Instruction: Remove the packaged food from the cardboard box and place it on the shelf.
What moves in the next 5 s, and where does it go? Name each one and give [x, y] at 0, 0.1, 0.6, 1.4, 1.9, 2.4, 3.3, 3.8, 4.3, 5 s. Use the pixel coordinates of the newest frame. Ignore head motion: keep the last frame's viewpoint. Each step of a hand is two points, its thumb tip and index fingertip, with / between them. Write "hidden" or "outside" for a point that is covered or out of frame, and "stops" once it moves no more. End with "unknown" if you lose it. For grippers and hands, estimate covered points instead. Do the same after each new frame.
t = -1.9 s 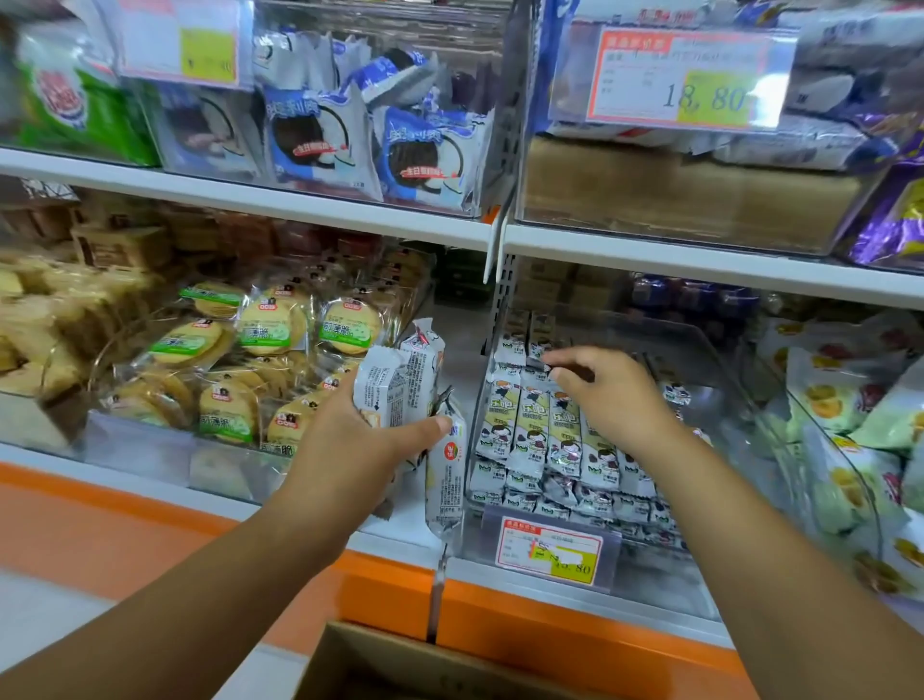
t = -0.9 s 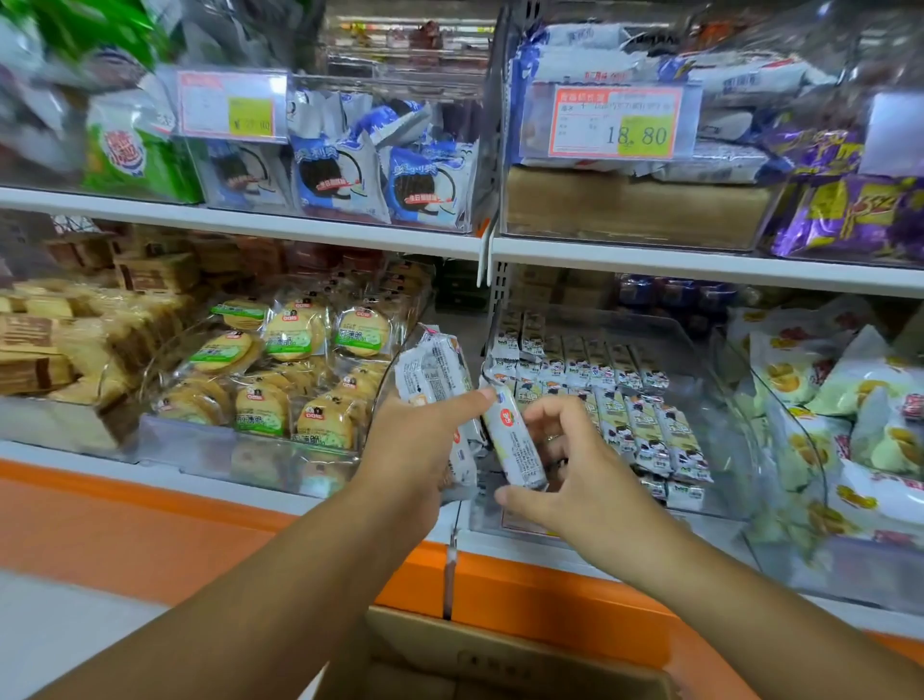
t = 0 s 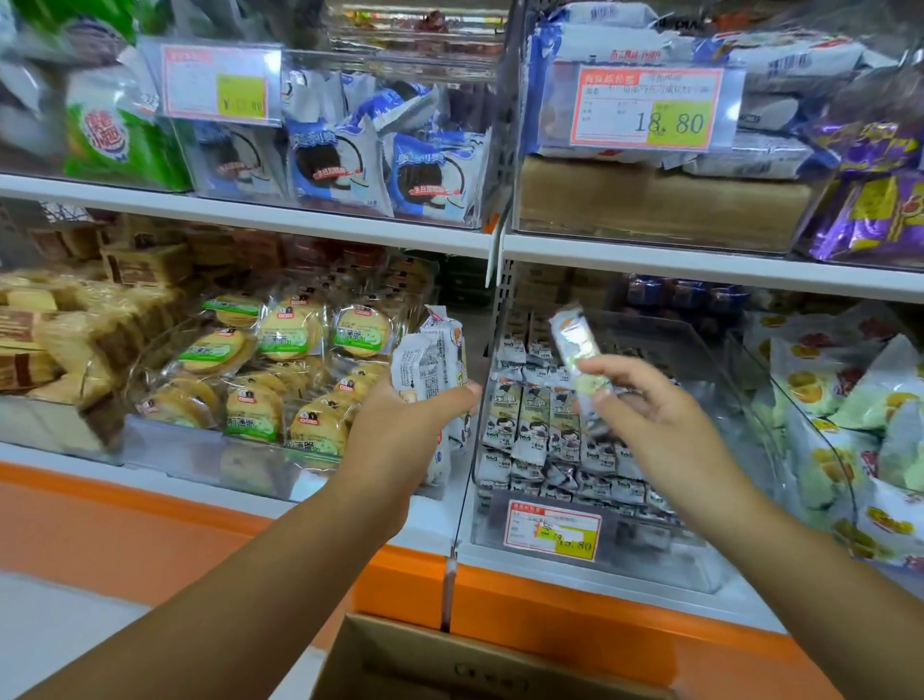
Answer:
small white wafer packet: [580, 361] [607, 361] [566, 353] [572, 345] stops
small white wafer packet: [446, 361] [449, 359] [444, 374] [499, 392] [539, 428] [539, 422] [591, 346] [617, 365] stops
small white wafer packet: [419, 378] [420, 377] [415, 392] [459, 430] [449, 429] [446, 427] [461, 417] [500, 417] [539, 437] [493, 398]
left hand: [477, 379]/[451, 366] [475, 379]/[448, 361] [466, 398]/[446, 369] [518, 413]/[504, 385] [505, 390]/[492, 377] [493, 390]/[485, 376] [474, 404]/[495, 357] [538, 421]/[512, 374] [528, 417]/[519, 382] [483, 382]/[481, 371]
right hand: [589, 394]/[575, 361] [596, 391]/[592, 340] [570, 363]/[574, 341] [505, 459]/[523, 421] [546, 476]/[551, 419] [553, 454]/[537, 416] [591, 369]/[592, 336] [524, 465]/[537, 425] [572, 474]/[558, 435] [608, 393]/[606, 373]

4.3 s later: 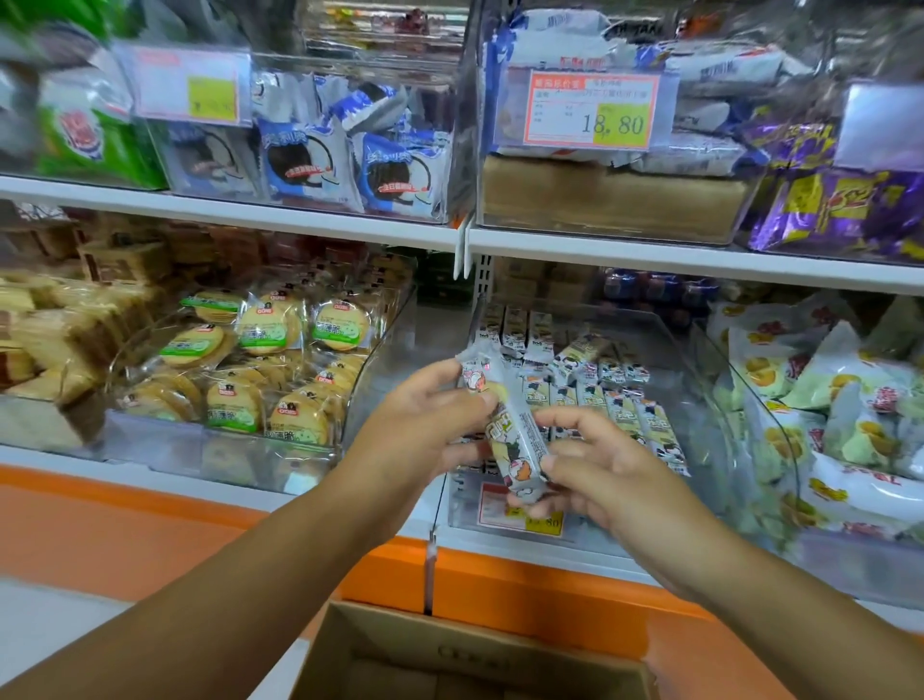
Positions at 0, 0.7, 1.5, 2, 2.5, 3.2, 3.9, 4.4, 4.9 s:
small white wafer packet: [580, 351] [577, 352] [565, 331] stops
small white wafer packet: [505, 420] [464, 382] [468, 364] [534, 380] [608, 359] [588, 338] hidden hidden hidden
left hand: [495, 401]/[487, 368] [454, 370]/[453, 360] [450, 381]/[432, 377] [534, 401]/[527, 377] [467, 402]/[456, 354] [461, 409]/[457, 363] outside outside outside
right hand: [536, 454]/[524, 418] [575, 379]/[574, 361] [567, 338]/[563, 313] [516, 447]/[520, 366] [595, 371]/[605, 348] [590, 361]/[592, 322] outside outside outside

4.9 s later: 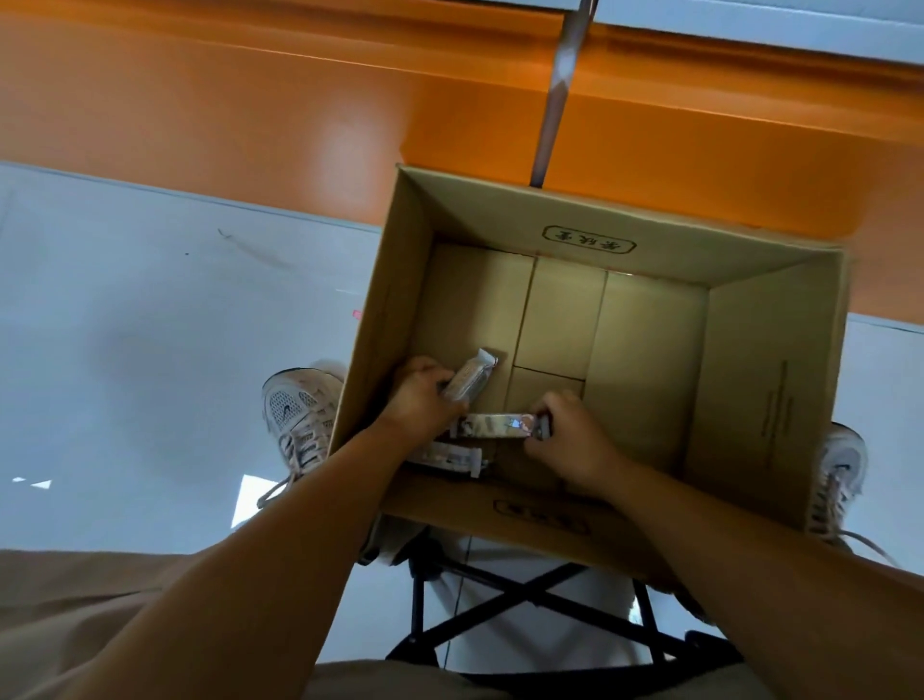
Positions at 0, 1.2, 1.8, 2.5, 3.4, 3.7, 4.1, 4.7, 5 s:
small white wafer packet: [446, 458] [493, 442] [568, 432] [880, 299] hidden hidden hidden hidden hidden
small white wafer packet: [500, 426] [516, 419] [612, 374] [738, 263] hidden hidden hidden hidden hidden
small white wafer packet: [469, 380] [436, 377] [547, 359] [665, 281] hidden hidden hidden hidden hidden
left hand: [465, 404]/[454, 376] [461, 387]/[446, 364] [585, 395]/[578, 364] [772, 276]/[703, 248] unknown
right hand: [525, 442]/[533, 420] [529, 449]/[532, 412] [625, 409]/[604, 333] outside unknown

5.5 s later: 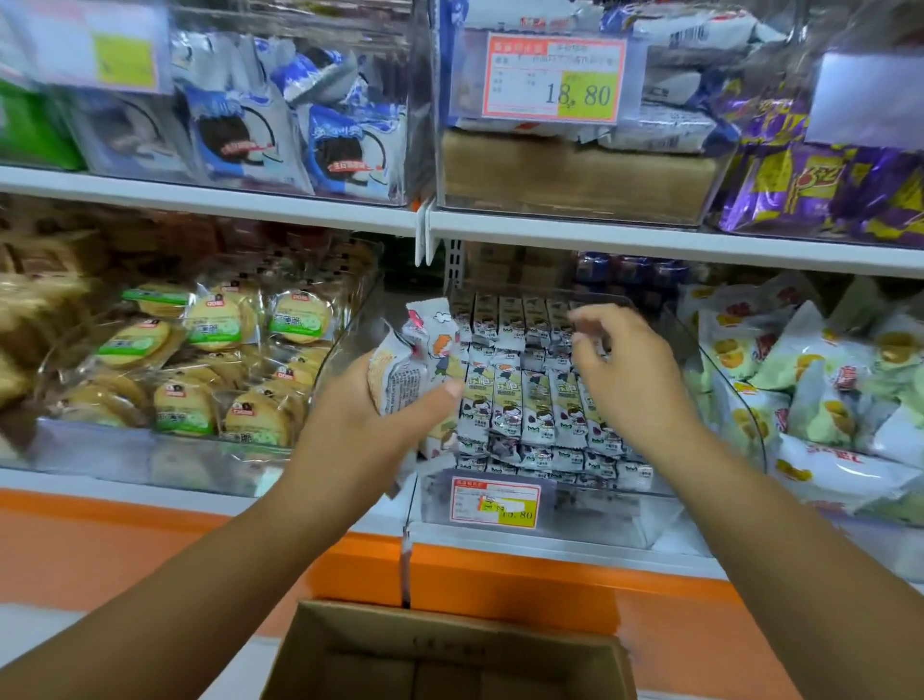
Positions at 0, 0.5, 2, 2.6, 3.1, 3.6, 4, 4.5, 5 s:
small white wafer packet: [439, 368] [494, 415] [612, 331] stops
small white wafer packet: [397, 387] [437, 424] [454, 426] [476, 432] [472, 424] [457, 388] [447, 373] stops
left hand: [462, 380]/[433, 391] [502, 410]/[502, 403] [487, 419]/[472, 388] [463, 411]/[455, 367] [447, 386]/[441, 351] [416, 419]/[430, 383] [416, 446]/[426, 400] outside/[258, 679] outside
right hand: [577, 332]/[569, 314] [492, 486]/[506, 423] [601, 351]/[593, 329] [500, 467]/[488, 427] [479, 470]/[483, 408] [451, 393]/[458, 365] [442, 399]/[457, 351] outside outside

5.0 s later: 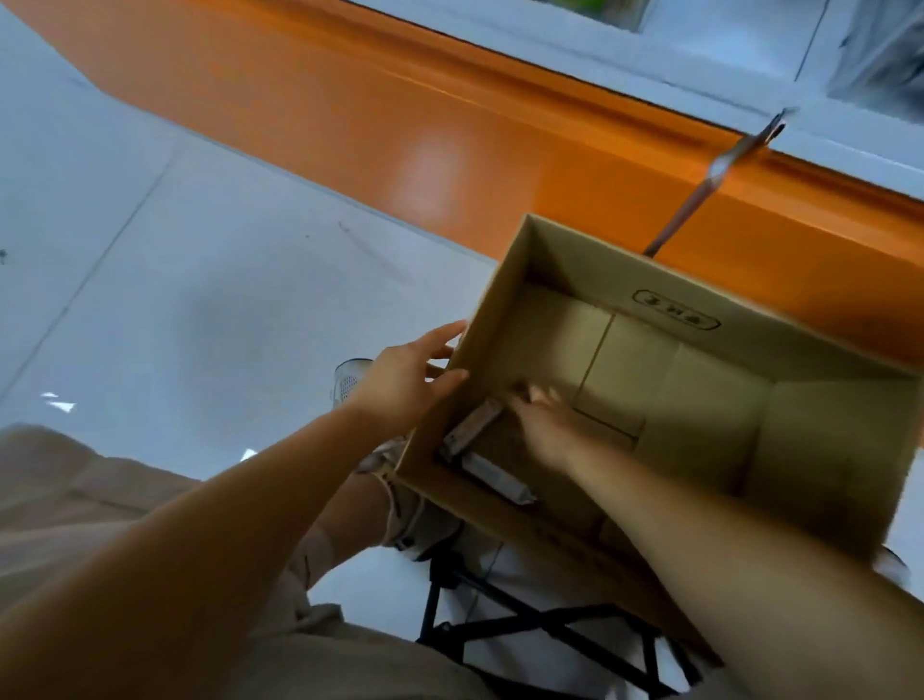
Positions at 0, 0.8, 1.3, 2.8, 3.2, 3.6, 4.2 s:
small white wafer packet: [498, 479] [496, 462] [526, 428] hidden hidden hidden hidden
small white wafer packet: [471, 427] [491, 436] [529, 405] hidden hidden hidden hidden
left hand: [464, 366]/[464, 315] [465, 362]/[466, 316] [474, 366]/[461, 312] outside unknown
right hand: [521, 421]/[498, 388] [498, 469]/[504, 422] [528, 454]/[543, 408] unknown

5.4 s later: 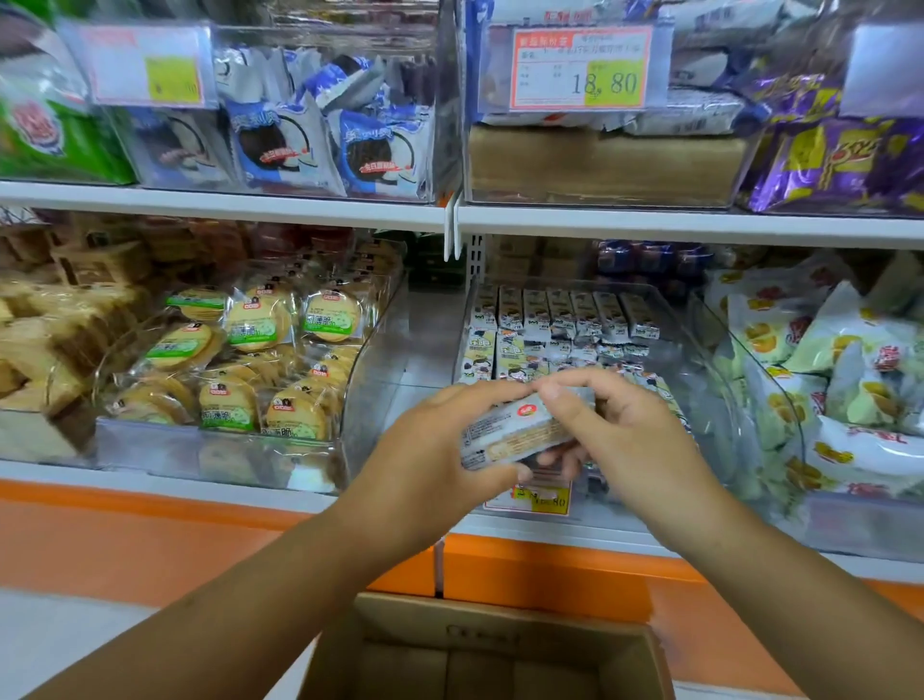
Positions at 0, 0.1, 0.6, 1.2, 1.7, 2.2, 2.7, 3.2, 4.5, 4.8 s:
small white wafer packet: [523, 426] [531, 421] [545, 416] [548, 399] [551, 371] [556, 362] stops
left hand: [529, 468]/[536, 379] [537, 462]/[528, 383] [508, 436]/[513, 403] [550, 417]/[541, 372] [470, 397]/[456, 334] [472, 396]/[457, 334] [535, 429]/[525, 382] [528, 417]/[520, 374] [541, 338]/[537, 312] [529, 342]/[531, 303]
right hand: [542, 384]/[526, 384] [556, 393]/[543, 384] [574, 439]/[561, 376] [524, 484]/[526, 398] [543, 408]/[543, 353] [532, 405]/[546, 334] [571, 437]/[579, 370] [543, 411]/[548, 347] [568, 341]/[567, 310] [547, 331]/[535, 302]

